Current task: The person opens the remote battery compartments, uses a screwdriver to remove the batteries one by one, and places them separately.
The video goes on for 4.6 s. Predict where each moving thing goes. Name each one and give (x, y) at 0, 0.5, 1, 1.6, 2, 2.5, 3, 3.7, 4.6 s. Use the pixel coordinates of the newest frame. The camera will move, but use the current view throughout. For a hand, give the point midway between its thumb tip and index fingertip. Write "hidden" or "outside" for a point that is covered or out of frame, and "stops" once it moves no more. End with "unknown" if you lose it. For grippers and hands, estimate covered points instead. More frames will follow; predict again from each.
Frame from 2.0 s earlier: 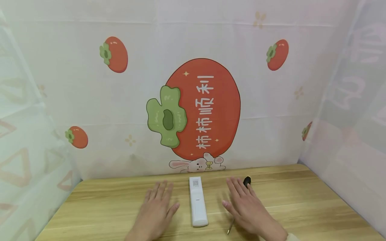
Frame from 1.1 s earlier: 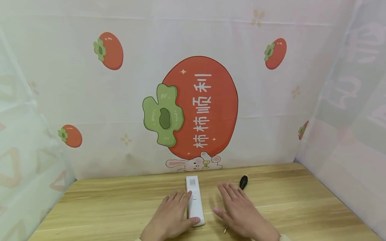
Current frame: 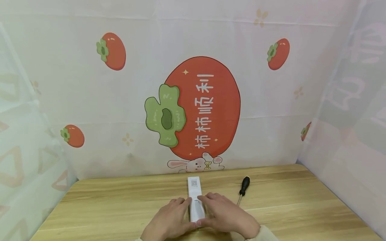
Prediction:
right hand: (193, 214) (191, 215) (191, 214) (192, 214) (192, 214) (192, 214) (192, 214) (192, 214) (196, 204)

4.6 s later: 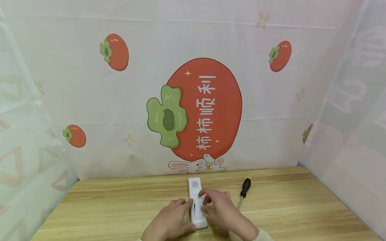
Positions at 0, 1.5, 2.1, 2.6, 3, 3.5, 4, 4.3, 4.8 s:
white battery cover: (198, 208) (221, 194) (223, 196) stops
right hand: (197, 205) (223, 190) (225, 191) (224, 192) (224, 191) (230, 186) (240, 183) stops

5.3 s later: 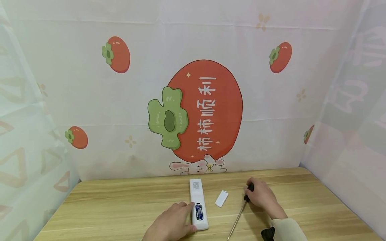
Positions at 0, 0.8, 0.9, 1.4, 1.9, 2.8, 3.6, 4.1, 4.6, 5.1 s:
black-handled screwdriver: (245, 203) (248, 205) (248, 205) (248, 205) (248, 204) (246, 196) (247, 178) (247, 175) (248, 172) (244, 174)
right hand: (243, 188) (249, 188) (249, 189) (248, 189) (247, 187) (244, 178) (254, 162) (258, 159) (259, 157) (255, 158)

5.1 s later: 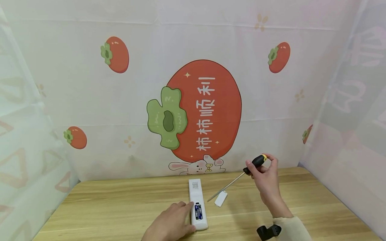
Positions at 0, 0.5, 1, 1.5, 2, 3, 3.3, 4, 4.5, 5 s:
black-handled screwdriver: (243, 173) (239, 174) (235, 177) (230, 180) (227, 183) (224, 182) (223, 182) (221, 183) (219, 183) (213, 186)
right hand: (254, 158) (250, 159) (244, 160) (237, 162) (232, 164) (228, 163) (227, 163) (223, 163) (219, 164) (209, 170)

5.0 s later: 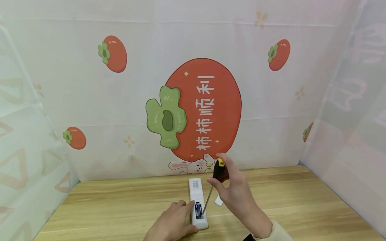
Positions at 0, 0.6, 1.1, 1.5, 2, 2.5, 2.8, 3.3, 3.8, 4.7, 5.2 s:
black-handled screwdriver: (213, 185) (209, 188) (216, 187) (215, 191) (213, 193) (215, 193) (214, 193) (213, 195) (210, 198) (212, 186) (207, 178)
right hand: (208, 169) (203, 172) (212, 173) (212, 179) (210, 184) (212, 182) (211, 183) (209, 185) (205, 189) (207, 172) (200, 162)

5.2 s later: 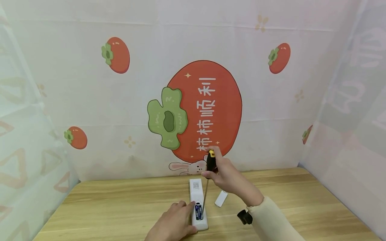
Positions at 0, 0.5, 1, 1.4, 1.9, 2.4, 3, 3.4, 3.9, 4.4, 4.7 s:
black-handled screwdriver: (208, 179) (207, 187) (208, 194) (209, 192) (210, 188) (208, 190) (211, 187) stops
right hand: (201, 163) (199, 173) (201, 182) (202, 179) (205, 173) (201, 176) (207, 170) (209, 169) (207, 172) stops

